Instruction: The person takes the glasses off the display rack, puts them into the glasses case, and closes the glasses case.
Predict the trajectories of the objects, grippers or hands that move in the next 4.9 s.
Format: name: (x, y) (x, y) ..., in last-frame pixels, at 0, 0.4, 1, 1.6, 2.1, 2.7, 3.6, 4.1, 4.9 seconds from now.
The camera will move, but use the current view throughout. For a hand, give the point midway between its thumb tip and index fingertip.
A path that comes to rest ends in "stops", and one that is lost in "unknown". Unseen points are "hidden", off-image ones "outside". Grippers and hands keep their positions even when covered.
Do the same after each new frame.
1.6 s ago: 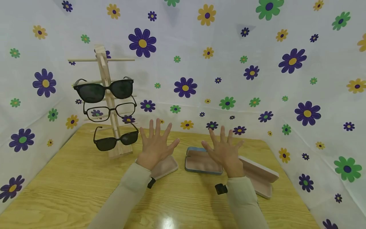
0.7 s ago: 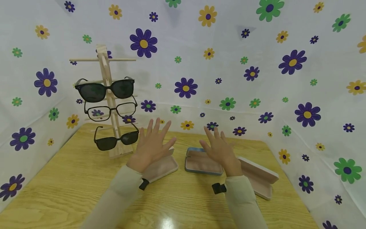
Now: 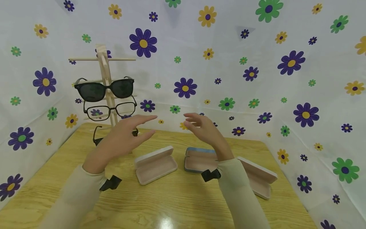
black sunglasses: (106, 89) (106, 89) (106, 89) (107, 89) (106, 88) (109, 84) (131, 95) (155, 112) (174, 143)
left hand: (158, 124) (134, 123) (77, 88) (82, 82) (83, 81) (81, 76) (103, 87) (131, 105) (157, 136)
right hand: (185, 119) (170, 112) (148, 93) (136, 86) (136, 85) (141, 82) (165, 90) (184, 104) (196, 133)

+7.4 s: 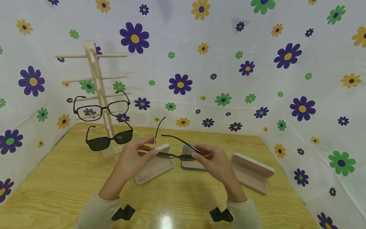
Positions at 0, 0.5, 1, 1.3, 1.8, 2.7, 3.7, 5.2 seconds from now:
black sunglasses: (177, 156) (177, 157) (176, 157) (176, 157) (176, 157) (177, 157) (176, 158) (159, 162)
left hand: (158, 143) (159, 144) (159, 145) (159, 145) (160, 146) (162, 148) (161, 152) (145, 163)
right hand: (193, 150) (193, 152) (192, 153) (192, 153) (192, 153) (194, 152) (193, 151) (176, 151)

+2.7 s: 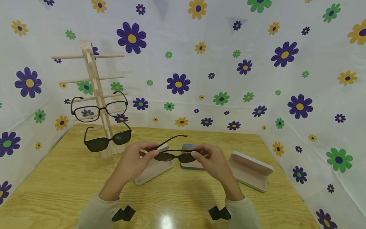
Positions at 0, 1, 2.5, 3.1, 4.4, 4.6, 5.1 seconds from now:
black sunglasses: (176, 156) (174, 157) (158, 162) (155, 165) (152, 167) stops
left hand: (160, 148) (160, 152) (144, 163) (142, 165) (139, 166) stops
right hand: (192, 151) (192, 151) (175, 151) (172, 154) stops

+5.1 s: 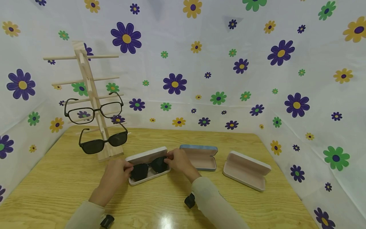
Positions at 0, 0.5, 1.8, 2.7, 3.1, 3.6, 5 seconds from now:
left hand: (136, 167) (136, 168) (134, 167) (134, 167) (134, 168) (133, 167) (135, 158)
right hand: (167, 157) (167, 157) (167, 157) (167, 158) (167, 158) (168, 157) (165, 149)

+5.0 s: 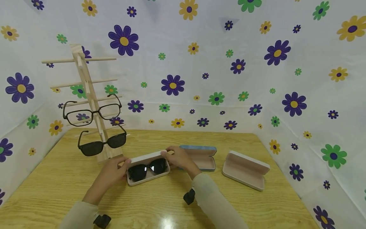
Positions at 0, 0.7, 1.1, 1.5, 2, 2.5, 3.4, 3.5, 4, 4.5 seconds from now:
left hand: (134, 159) (136, 163) (135, 163) (135, 163) (136, 163) (136, 165) stops
right hand: (164, 150) (165, 155) (165, 156) (165, 156) stops

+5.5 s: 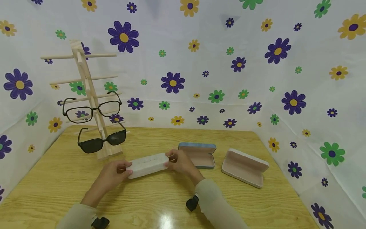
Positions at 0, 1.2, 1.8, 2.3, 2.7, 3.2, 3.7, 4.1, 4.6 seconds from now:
left hand: (135, 167) (135, 170) (134, 164) (122, 150) (95, 137) (62, 116) (69, 111) (70, 109) (69, 103)
right hand: (166, 159) (167, 162) (168, 158) (165, 142) (160, 132) (147, 119) (126, 105) (122, 104) (124, 100)

